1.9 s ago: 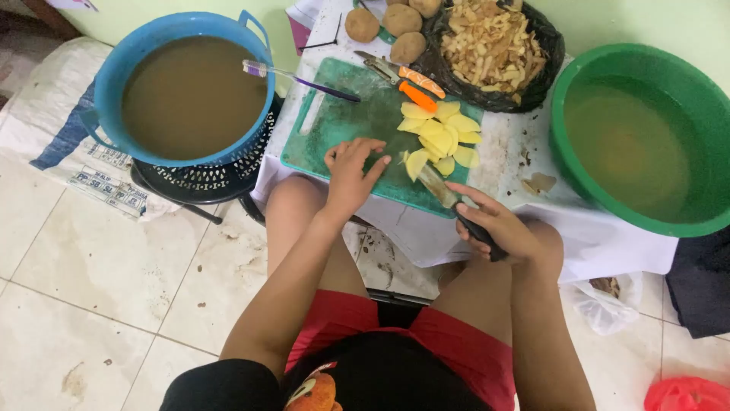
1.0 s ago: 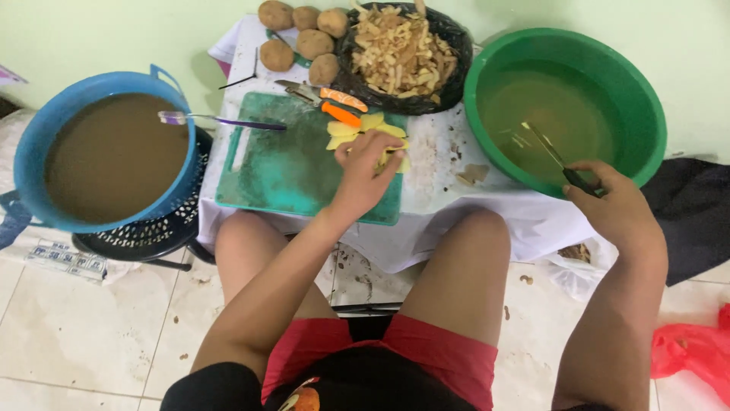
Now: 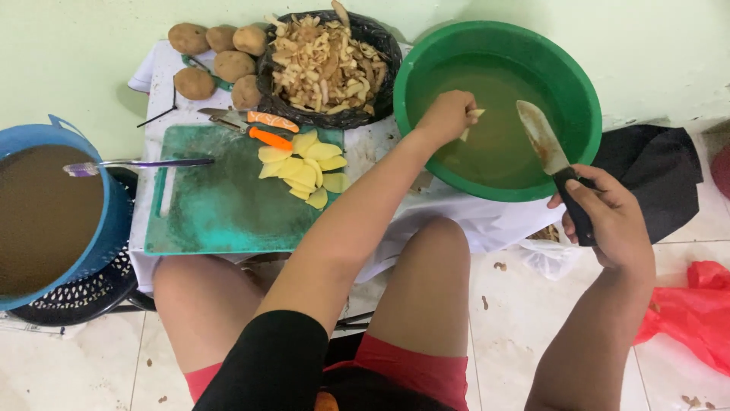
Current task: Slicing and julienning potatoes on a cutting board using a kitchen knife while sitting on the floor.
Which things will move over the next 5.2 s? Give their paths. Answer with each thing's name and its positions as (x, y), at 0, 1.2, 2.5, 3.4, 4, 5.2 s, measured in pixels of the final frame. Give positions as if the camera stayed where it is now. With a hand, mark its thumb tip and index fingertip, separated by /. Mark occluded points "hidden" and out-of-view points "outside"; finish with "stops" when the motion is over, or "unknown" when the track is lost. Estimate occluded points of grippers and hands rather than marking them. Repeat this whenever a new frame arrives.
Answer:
black-handled kitchen knife: (560, 174) (559, 166) (352, 233) (330, 248) (324, 254) (294, 241)
left hand: (472, 122)/(470, 117) (459, 119)/(467, 115) (297, 207)/(290, 208) (230, 211)/(224, 206) (237, 215)/(239, 190) (282, 222)/(270, 215)
right hand: (576, 186)/(566, 170) (574, 179)/(566, 162) (360, 242)/(358, 231) (339, 260)/(338, 245) (332, 263)/(331, 249) (304, 259)/(297, 230)

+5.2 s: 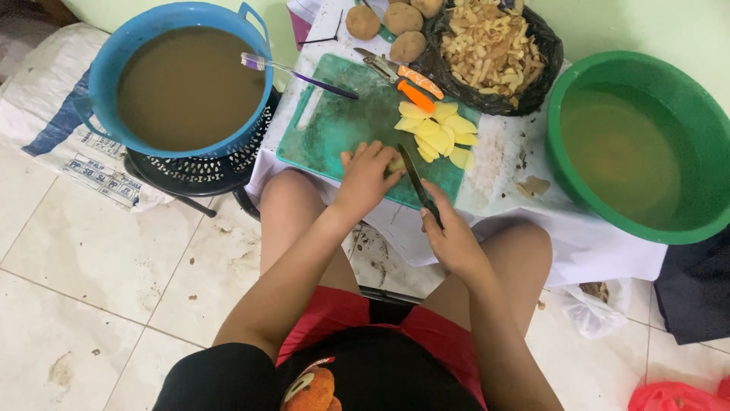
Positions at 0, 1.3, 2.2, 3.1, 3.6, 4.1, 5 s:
left hand: (401, 173)/(394, 162) (403, 183)/(398, 171) (396, 162)/(394, 156) stops
right hand: (426, 209)/(422, 183) (423, 219)/(419, 191) (424, 211)/(419, 181) (427, 214)/(425, 184) (414, 199)/(411, 175) (427, 213)/(425, 184) (426, 218)/(423, 186)

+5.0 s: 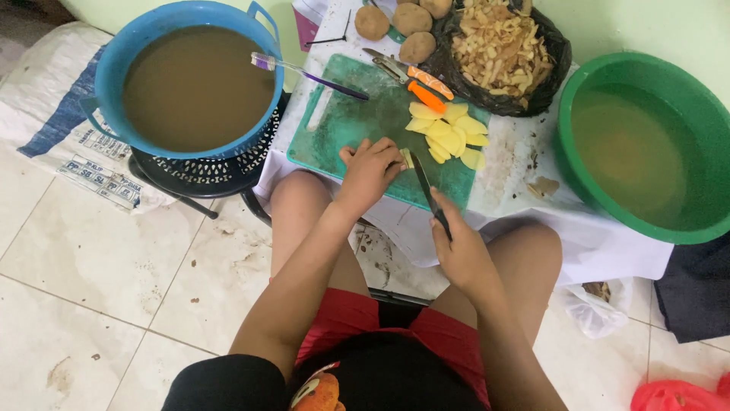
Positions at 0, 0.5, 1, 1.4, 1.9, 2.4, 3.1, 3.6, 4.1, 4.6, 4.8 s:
black-handled kitchen knife: (431, 199) (415, 180) (425, 198) (415, 185) (431, 213) (417, 192) (427, 200) (413, 188) (425, 199) (415, 191) (430, 209)
right hand: (436, 221)/(432, 189) (423, 203)/(418, 174) (430, 220)/(428, 189) (421, 209)/(418, 182) (436, 235)/(432, 206) (424, 211)/(419, 185) (436, 219)/(428, 191) (421, 211)/(415, 184) (432, 219)/(427, 193) (421, 211)/(416, 184) (437, 235)/(431, 205)

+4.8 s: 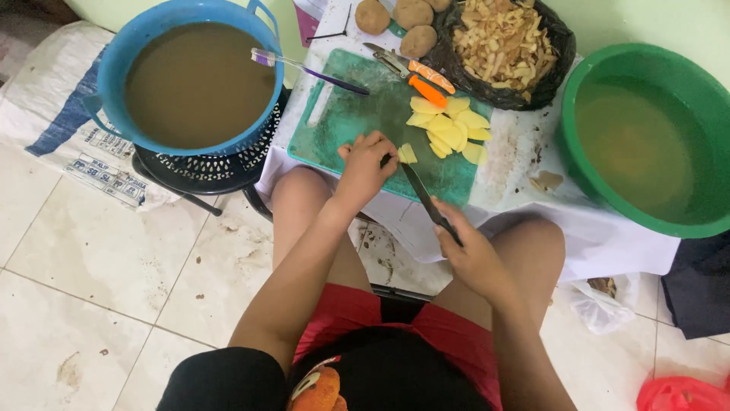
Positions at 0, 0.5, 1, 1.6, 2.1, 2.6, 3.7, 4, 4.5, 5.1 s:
black-handled kitchen knife: (432, 208) (458, 204) (477, 200) (630, 206) (601, 198) (511, 201) (438, 192) (442, 209) (433, 191) (426, 182)
yellow potato slice: (406, 153) (409, 156) (443, 155) (606, 164) hidden hidden hidden hidden hidden hidden
left hand: (396, 157)/(394, 160) (398, 159)/(399, 162) (396, 148)/(393, 147) (391, 152)/(392, 147) (405, 155)/(407, 140) (435, 133)/(434, 128) (403, 163)/(396, 147) (408, 176)/(404, 155) (409, 173)/(410, 161) (410, 172)/(410, 164)
right hand: (439, 234)/(433, 203) (468, 204)/(454, 189) (486, 201)/(475, 175) (624, 221)/(636, 204) (610, 217)/(609, 196) (523, 213)/(515, 201) (443, 204)/(441, 188) (451, 221)/(443, 209) (440, 205)/(439, 191) (432, 201)/(427, 178)

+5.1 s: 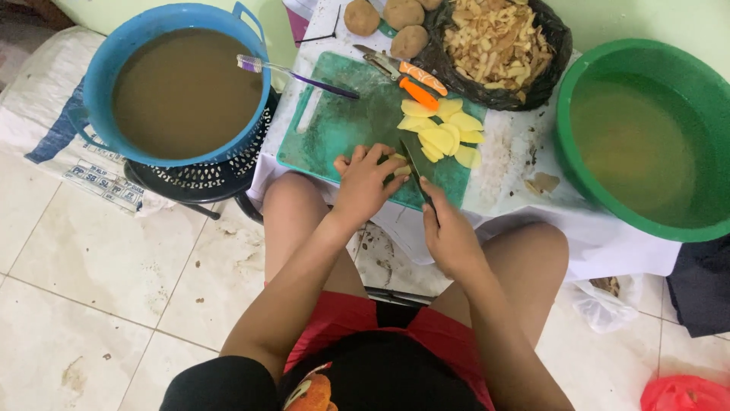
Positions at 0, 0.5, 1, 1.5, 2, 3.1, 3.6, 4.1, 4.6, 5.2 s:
black-handled kitchen knife: (422, 187) (424, 191) (425, 204) (422, 196) (422, 199) (423, 206) (418, 195) (422, 208) (417, 194) (415, 190)
right hand: (428, 207)/(423, 183) (433, 211)/(426, 185) (433, 227)/(426, 202) (429, 212)/(423, 187) (428, 222)/(422, 194) (429, 227)/(424, 202) (423, 213)/(419, 190) (427, 231)/(423, 206) (423, 213)/(419, 190) (421, 205)/(416, 183)

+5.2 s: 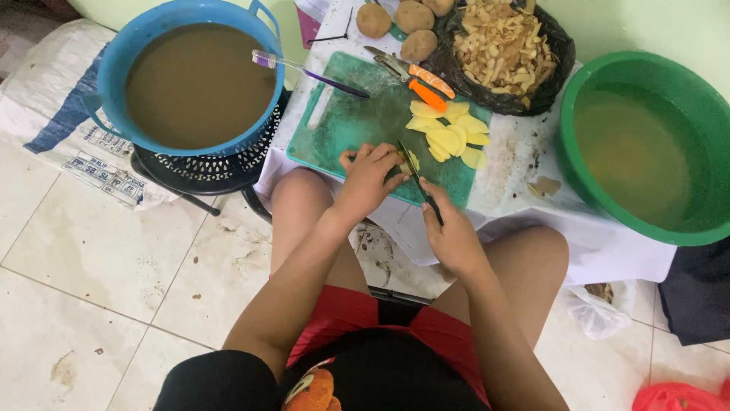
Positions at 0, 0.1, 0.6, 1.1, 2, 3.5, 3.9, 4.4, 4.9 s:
black-handled kitchen knife: (421, 188) (420, 185) (425, 198) (419, 188) (419, 193) (416, 187) (434, 205) (418, 192) (413, 183)
right hand: (427, 203)/(422, 182) (425, 201)/(420, 179) (433, 219)/(429, 197) (424, 208)/(420, 187) (425, 212)/(420, 189) (425, 207)/(418, 185) (440, 221)/(435, 195) (424, 211)/(420, 188) (418, 204)/(414, 181)

